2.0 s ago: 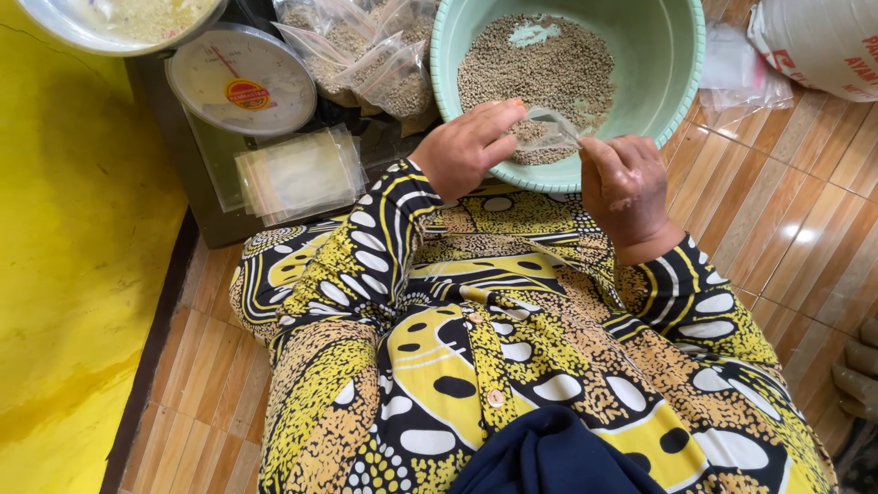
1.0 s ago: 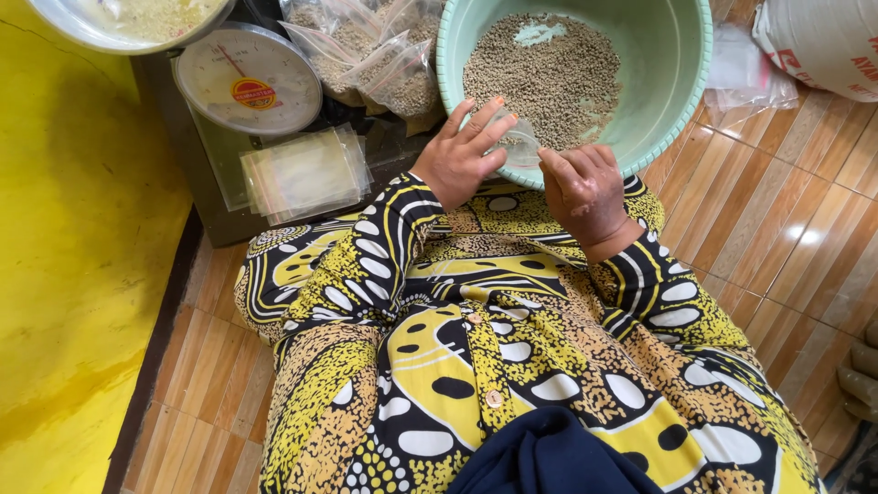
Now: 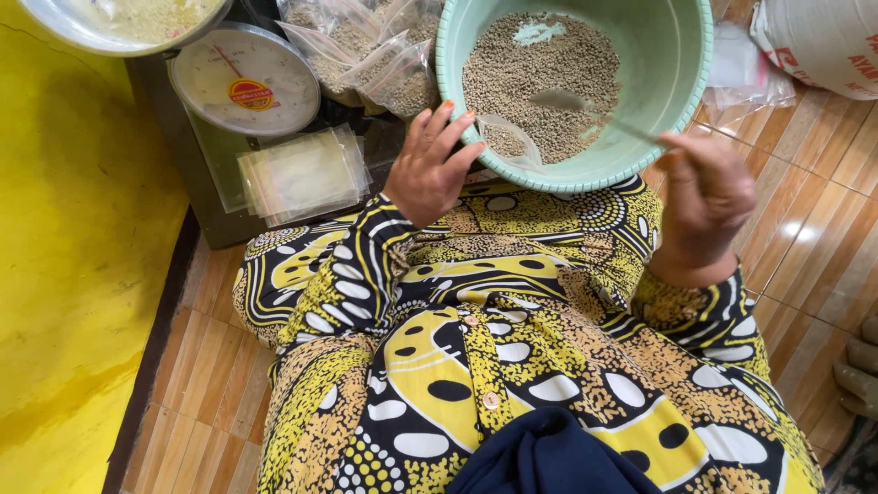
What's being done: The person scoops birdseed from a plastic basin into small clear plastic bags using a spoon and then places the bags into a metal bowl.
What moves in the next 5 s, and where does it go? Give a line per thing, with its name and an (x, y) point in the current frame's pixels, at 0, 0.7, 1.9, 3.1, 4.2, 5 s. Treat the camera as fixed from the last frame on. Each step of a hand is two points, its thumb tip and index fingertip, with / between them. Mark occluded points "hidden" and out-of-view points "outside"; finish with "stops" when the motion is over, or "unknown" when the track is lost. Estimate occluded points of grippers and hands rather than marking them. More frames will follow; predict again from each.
metal spoon: (610, 121) (585, 66) (611, 106) (585, 146) (626, 70) (557, 58)
left hand: (470, 156)/(478, 140) (200, 281)/(185, 269) (277, 216)/(260, 204) (276, 220)/(262, 211) stops
right hand: (671, 147)/(668, 140) (603, 62)/(592, 61) (656, 109)/(651, 101) (636, 146)/(629, 143) (658, 67)/(647, 67) (585, 47)/(575, 46)

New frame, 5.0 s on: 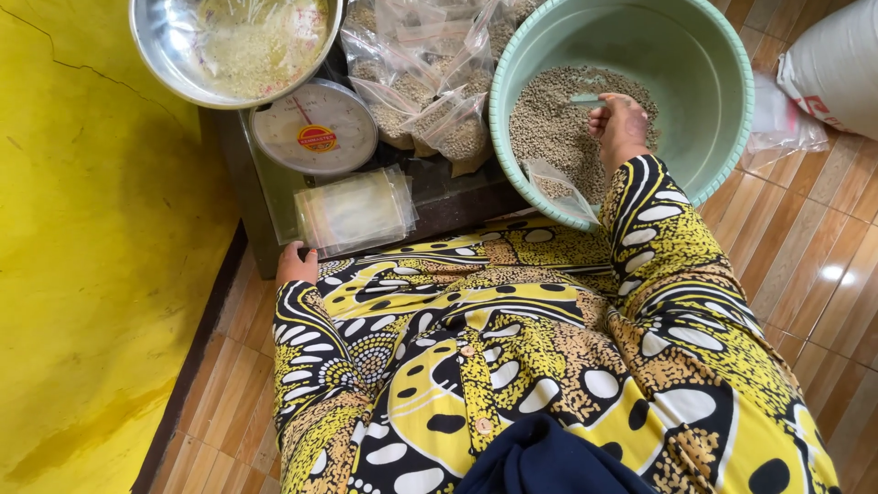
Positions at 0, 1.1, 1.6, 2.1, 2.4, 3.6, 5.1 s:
metal spoon: (587, 104) (666, 155) (662, 167) (599, 174) (597, 189) (608, 130) (674, 135)
small open clear zip bag of birdseed: (557, 189) (569, 186) (572, 170) (575, 163) (571, 173) stops
left hand: (314, 251)/(302, 245) (554, 196)/(565, 181) (547, 172)/(546, 167) (545, 166)/(551, 161) (541, 174)/(542, 171) (539, 186)/(545, 146) (535, 199)/(551, 156)
right hand: (614, 94)/(604, 93) (720, 162)/(712, 156) (721, 170)/(713, 166) (607, 175)/(607, 169) (613, 186)/(612, 182) (651, 122)/(642, 119) (716, 143)/(705, 138)

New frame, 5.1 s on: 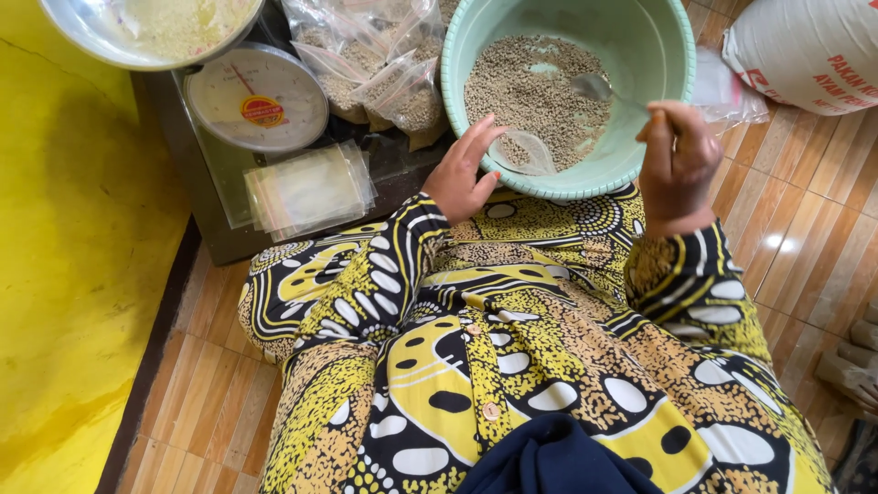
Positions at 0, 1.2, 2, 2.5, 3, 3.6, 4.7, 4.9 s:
metal spoon: (624, 100) (579, 83) (600, 116) (593, 136) (578, 140) (611, 85) (556, 71) (551, 83)
left hand: (492, 172)/(506, 126) (216, 285)/(181, 279) (235, 236)/(207, 235) (233, 239)/(211, 234) (232, 241)/(211, 235) (233, 238)/(212, 232) (235, 235)/(216, 229) (237, 234)/(218, 228)
right hand: (664, 108)/(653, 102) (614, 84)/(607, 76) (656, 128)/(646, 117) (653, 136)/(642, 133) (622, 140)/(613, 134) (657, 95)/(649, 89) (584, 65)/(572, 62) (596, 82)/(587, 75)

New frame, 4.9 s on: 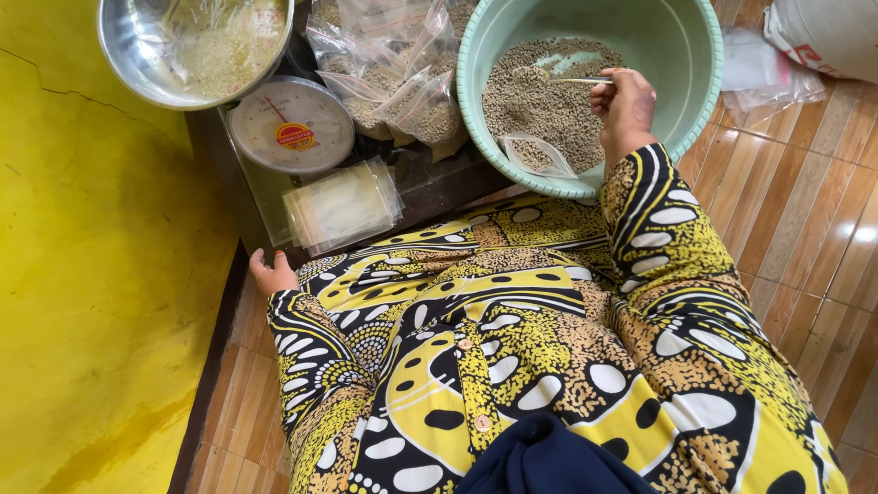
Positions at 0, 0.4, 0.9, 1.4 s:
metal spoon: (569, 81) (590, 94) (616, 116) (602, 145)
right hand: (616, 75)/(607, 69) (642, 94)/(632, 90) (680, 114)/(672, 113) (665, 132)/(655, 132)

